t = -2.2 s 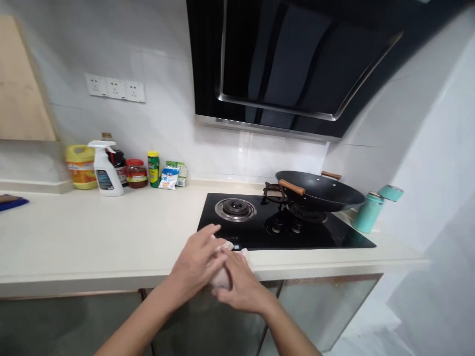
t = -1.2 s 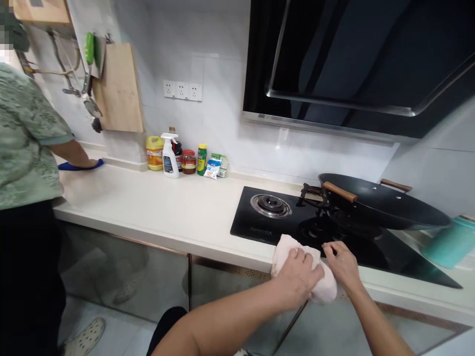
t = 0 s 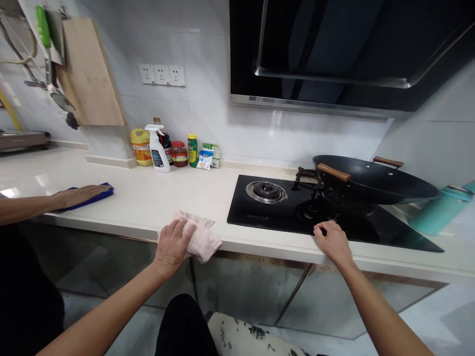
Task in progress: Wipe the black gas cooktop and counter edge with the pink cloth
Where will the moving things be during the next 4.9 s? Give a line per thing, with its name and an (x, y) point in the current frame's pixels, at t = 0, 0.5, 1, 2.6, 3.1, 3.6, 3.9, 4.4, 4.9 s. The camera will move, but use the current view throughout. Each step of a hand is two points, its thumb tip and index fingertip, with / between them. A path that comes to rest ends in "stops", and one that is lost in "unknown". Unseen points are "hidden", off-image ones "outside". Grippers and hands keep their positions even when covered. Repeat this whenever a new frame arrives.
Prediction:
pink cloth: (197, 237) (279, 250) (281, 255) (289, 249) (297, 245) (301, 246) (292, 245) (319, 246) (368, 249)
left hand: (191, 245)/(196, 227) (280, 255)/(287, 243) (278, 257)/(289, 249) (294, 251)/(301, 241) (303, 250)/(313, 242) (280, 245)/(294, 232) (263, 224)/(264, 218) (263, 228)/(263, 223) (247, 238)/(256, 225)
right hand: (317, 227)/(315, 232) (316, 227)/(316, 232) (318, 229)/(315, 232) (334, 224)/(326, 227) unknown

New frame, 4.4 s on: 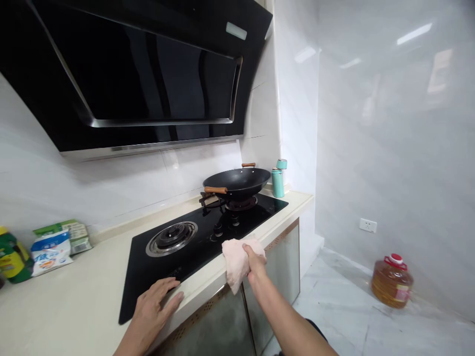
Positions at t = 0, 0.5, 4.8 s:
pink cloth: (239, 260) (266, 234) (263, 210)
left hand: (179, 293)/(180, 286) (167, 323)/(173, 294) (161, 329)/(171, 297)
right hand: (243, 245)/(251, 247) (272, 222)/(281, 227) (259, 217)/(259, 210)

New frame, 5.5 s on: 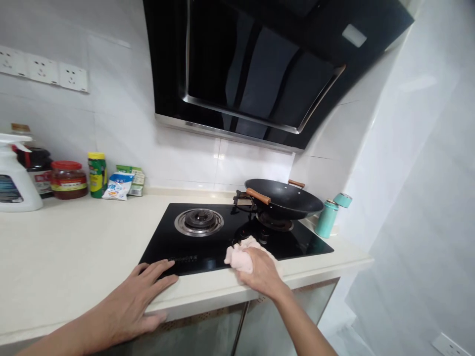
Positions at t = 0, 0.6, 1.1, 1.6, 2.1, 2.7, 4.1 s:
pink cloth: (245, 256) (217, 235) (221, 239) (220, 242) (226, 252) (202, 257) (178, 240)
left hand: (160, 310)/(178, 281) (155, 314)/(177, 283) (175, 294)/(184, 273) (240, 245)/(232, 237) (249, 259)/(238, 246) (209, 276)/(213, 258) (187, 245)/(182, 236)
right hand: (239, 272)/(239, 256) (200, 238)/(211, 228) (256, 238)/(254, 238) (280, 249)/(278, 250) (279, 250)/(280, 250) (280, 251)/(280, 250) (285, 259)/(285, 256)

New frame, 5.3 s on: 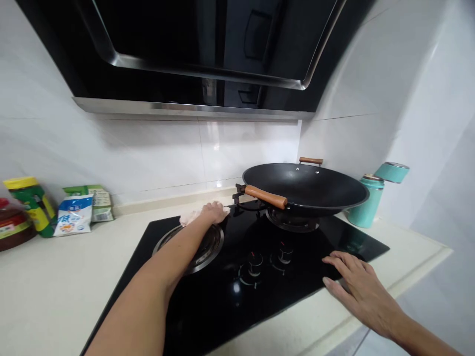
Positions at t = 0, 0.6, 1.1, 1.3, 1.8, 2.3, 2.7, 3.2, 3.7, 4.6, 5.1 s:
pink cloth: (200, 215) (248, 229) (231, 246) (223, 255) (198, 319) outside outside (210, 296) (237, 236) (210, 213) (190, 216)
left hand: (232, 211)/(225, 208) (278, 239)/(274, 229) unknown

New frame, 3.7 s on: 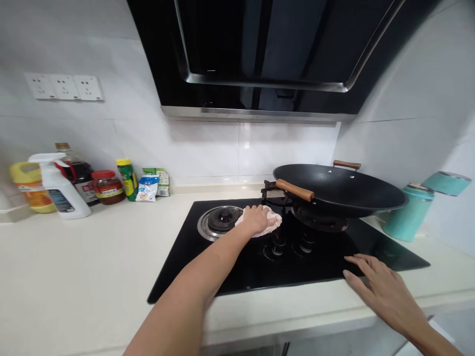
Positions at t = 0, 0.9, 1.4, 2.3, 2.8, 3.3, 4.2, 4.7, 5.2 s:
pink cloth: (263, 222) (240, 201) (225, 200) (205, 215) (202, 230) (226, 247) (259, 211) (242, 204) (228, 199)
left hand: (277, 219)/(268, 214) (245, 197)/(237, 195) (229, 196)/(221, 195) (211, 205)/(201, 208) (210, 219)/(203, 221) (238, 242)/(229, 238) (269, 205)/(259, 204) unknown

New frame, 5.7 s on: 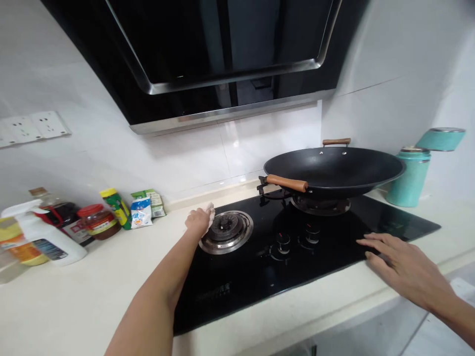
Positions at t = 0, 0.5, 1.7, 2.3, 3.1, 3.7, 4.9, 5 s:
pink cloth: (208, 216) (201, 229) (238, 247) (262, 231) (271, 219) (256, 272) hidden hidden
left hand: (213, 213)/(206, 212) (206, 223)/(198, 224) (249, 238)/(238, 236) (269, 221)/(264, 212) (283, 208)/(279, 206) (274, 262)/(274, 252) unknown
right hand: (367, 255)/(358, 244) (367, 253)/(357, 243) (366, 252)/(355, 242) (367, 252)/(356, 242) (368, 251)/(357, 242) (367, 251)/(357, 242) (375, 301)/(359, 273) (376, 303)/(361, 274)

